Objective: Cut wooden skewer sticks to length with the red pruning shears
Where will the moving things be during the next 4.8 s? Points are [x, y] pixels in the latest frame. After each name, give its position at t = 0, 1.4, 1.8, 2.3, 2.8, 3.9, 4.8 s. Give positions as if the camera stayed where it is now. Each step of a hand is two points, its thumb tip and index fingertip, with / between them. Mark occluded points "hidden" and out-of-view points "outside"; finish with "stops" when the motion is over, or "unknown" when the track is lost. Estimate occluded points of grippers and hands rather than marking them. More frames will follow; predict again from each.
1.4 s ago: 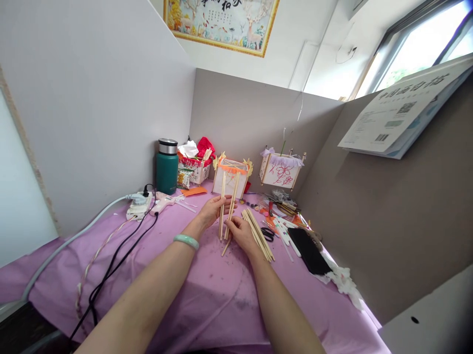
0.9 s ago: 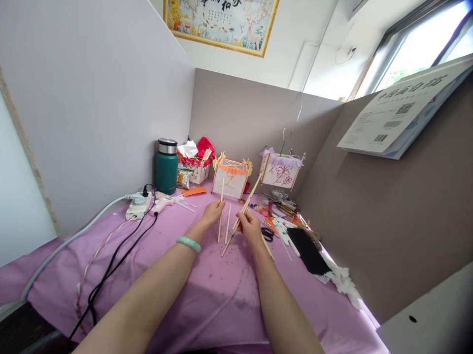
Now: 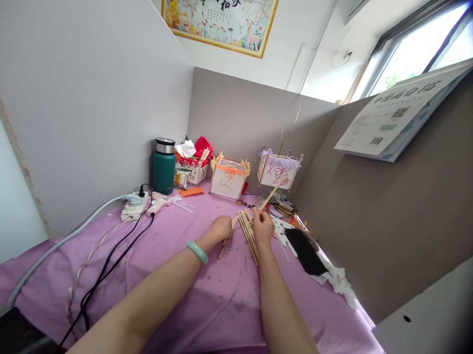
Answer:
small bunch of wooden skewer sticks: [230, 230] [222, 214] [223, 215] [217, 203] [221, 203] [224, 204] [217, 212]
wooden skewer stick: [267, 201] [248, 201] [254, 192] [253, 189] [241, 200] [232, 203] [221, 212]
left hand: [230, 234]/[230, 231] [230, 211]/[231, 215] [233, 213]/[234, 210] [229, 199]/[230, 202] [230, 199]/[229, 202] [234, 204]/[237, 208] [227, 202]/[225, 208]
right hand: [256, 210]/[255, 220] [241, 213]/[242, 222] [242, 212]/[242, 219] [240, 212]/[242, 221] [231, 217]/[230, 223] [224, 223]/[223, 231] [220, 228]/[222, 239]

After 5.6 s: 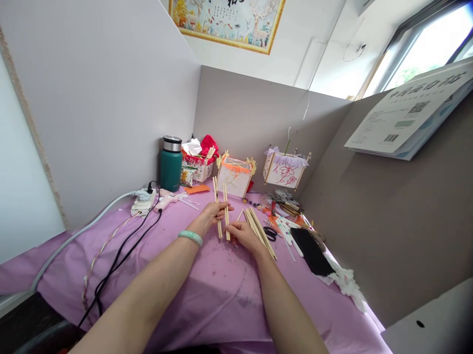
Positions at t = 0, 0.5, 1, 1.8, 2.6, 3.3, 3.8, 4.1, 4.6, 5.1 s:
small bunch of wooden skewer sticks: [222, 210] [224, 207] [230, 205] [229, 207] [227, 211] [222, 191] [223, 194] [231, 201] [248, 208] [237, 202]
wooden skewer stick: [227, 211] [229, 208] [239, 204] hidden hidden [257, 199] [228, 161] hidden hidden hidden
left hand: [229, 204]/[228, 206] [231, 201]/[235, 203] [239, 205]/[243, 207] unknown
right hand: [225, 225]/[227, 237] [224, 227]/[227, 234] [229, 224]/[228, 227] [228, 225]/[229, 235] [243, 232]/[243, 227] [248, 204]/[248, 204] [228, 160]/[228, 156] [248, 202]/[245, 202] [252, 208]/[247, 210] [243, 211]/[239, 208]

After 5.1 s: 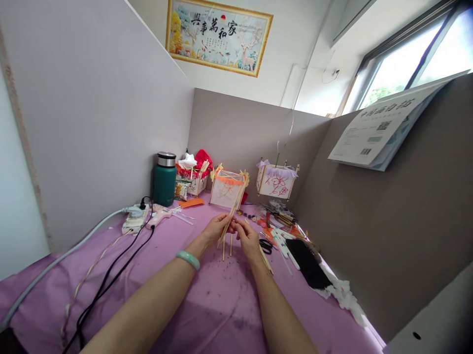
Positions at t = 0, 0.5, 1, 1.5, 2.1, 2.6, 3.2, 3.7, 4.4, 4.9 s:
left hand: [233, 216]/[236, 220] [233, 216]/[235, 218] [230, 214]/[233, 212] [231, 216]/[234, 215] [231, 215]/[234, 217] [230, 214]/[235, 216] [232, 216]/[237, 219] [229, 212]/[235, 211] stops
right hand: [237, 225]/[234, 221] [226, 236]/[224, 237] [222, 241]/[219, 243] [222, 240]/[220, 244] [221, 240]/[221, 248] [223, 238]/[221, 243] stops

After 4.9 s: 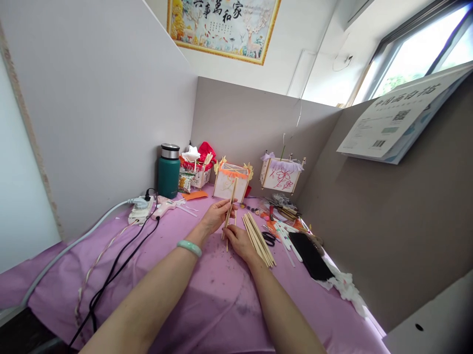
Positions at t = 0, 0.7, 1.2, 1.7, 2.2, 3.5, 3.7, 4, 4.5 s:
large pile of wooden skewer sticks: [259, 240] [259, 240] [259, 240] [259, 238] [254, 237] [278, 247] stops
small thin dark stick: hidden hidden hidden hidden hidden [243, 233] [241, 236] [248, 219] hidden
right hand: [225, 229]/[223, 235] [226, 237]/[224, 233] [236, 231]/[234, 230] [238, 229]/[253, 225] [247, 234]/[245, 225] [249, 232]/[250, 229] [245, 236]/[245, 237] [248, 223]/[248, 222] [225, 234]/[222, 236]

